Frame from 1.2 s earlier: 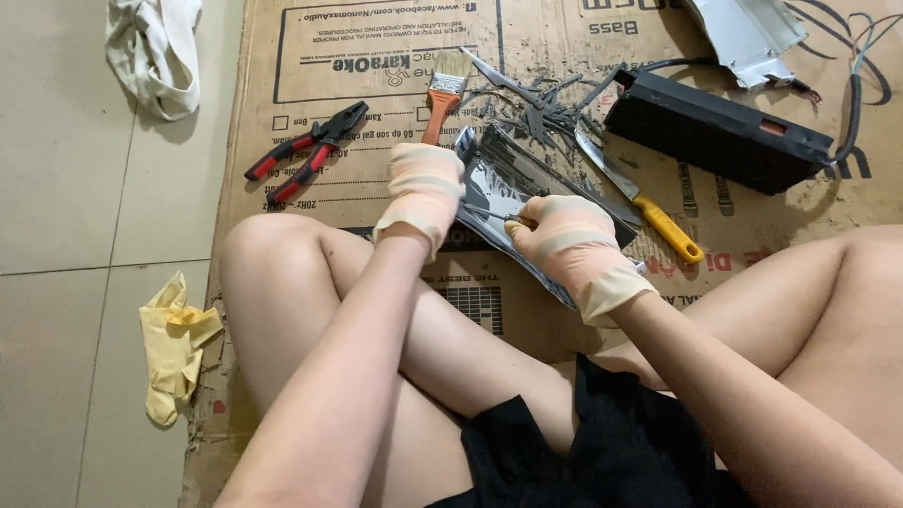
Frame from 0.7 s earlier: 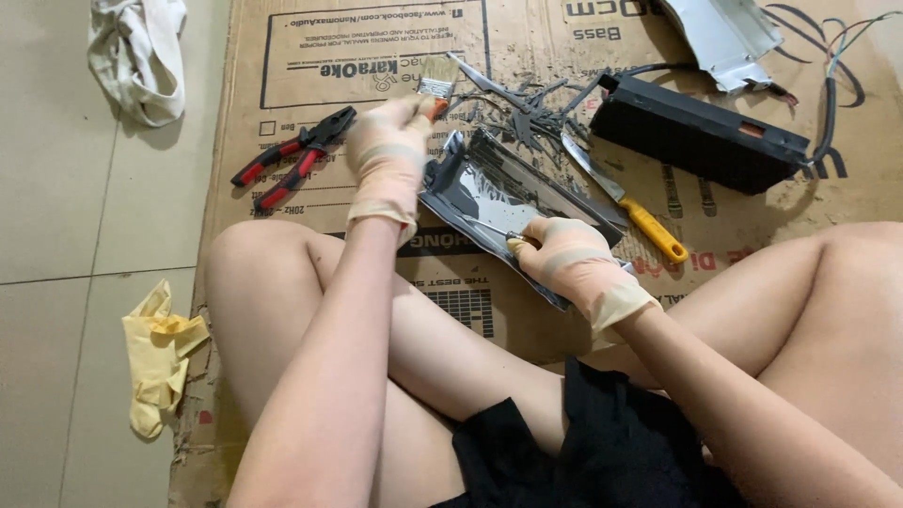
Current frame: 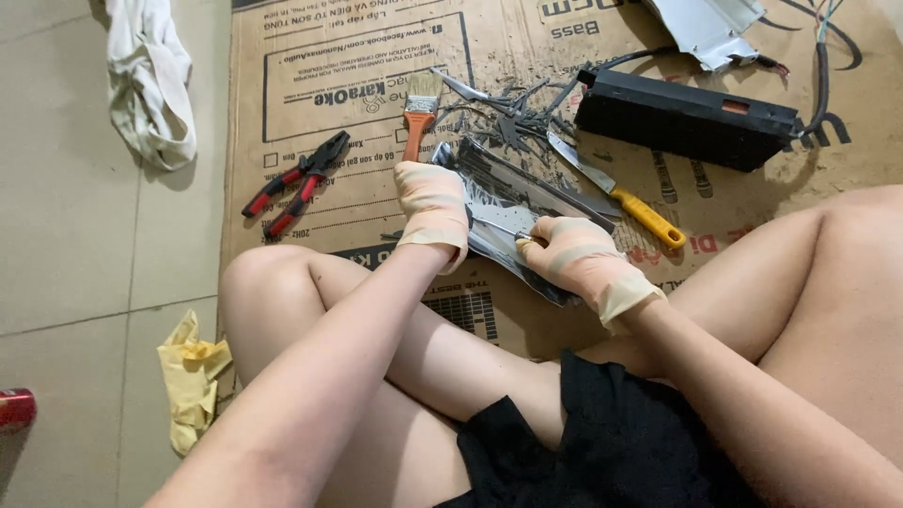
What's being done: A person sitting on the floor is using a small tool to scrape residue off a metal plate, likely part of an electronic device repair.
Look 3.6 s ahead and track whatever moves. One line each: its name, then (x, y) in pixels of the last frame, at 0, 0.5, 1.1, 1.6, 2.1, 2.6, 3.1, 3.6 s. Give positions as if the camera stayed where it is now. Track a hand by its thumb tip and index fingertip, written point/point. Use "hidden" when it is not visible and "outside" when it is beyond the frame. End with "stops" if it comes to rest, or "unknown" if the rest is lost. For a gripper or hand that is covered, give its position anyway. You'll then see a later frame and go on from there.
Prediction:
metal plate with dark residue: (518, 216) (520, 225) (511, 228) (503, 213) (504, 205) (502, 215) (495, 216) (502, 227)
small screwdriver: (522, 236) (519, 243) (521, 241) (510, 249) (512, 245) (498, 237) (478, 224) (461, 208)
left hand: (456, 177)/(453, 120) (466, 178)/(456, 109) (410, 185)/(387, 191) (422, 206)/(422, 234) (418, 205)/(432, 233) (416, 208)/(425, 233) (412, 206)/(417, 230) (414, 206)/(416, 228)
right hand: (522, 247)/(528, 241) (518, 250)/(524, 247) (520, 250)/(524, 242) (514, 262)/(513, 259) (514, 255)/(517, 259) (509, 246)/(508, 248) (482, 229)/(487, 234) (461, 215)/(464, 219)

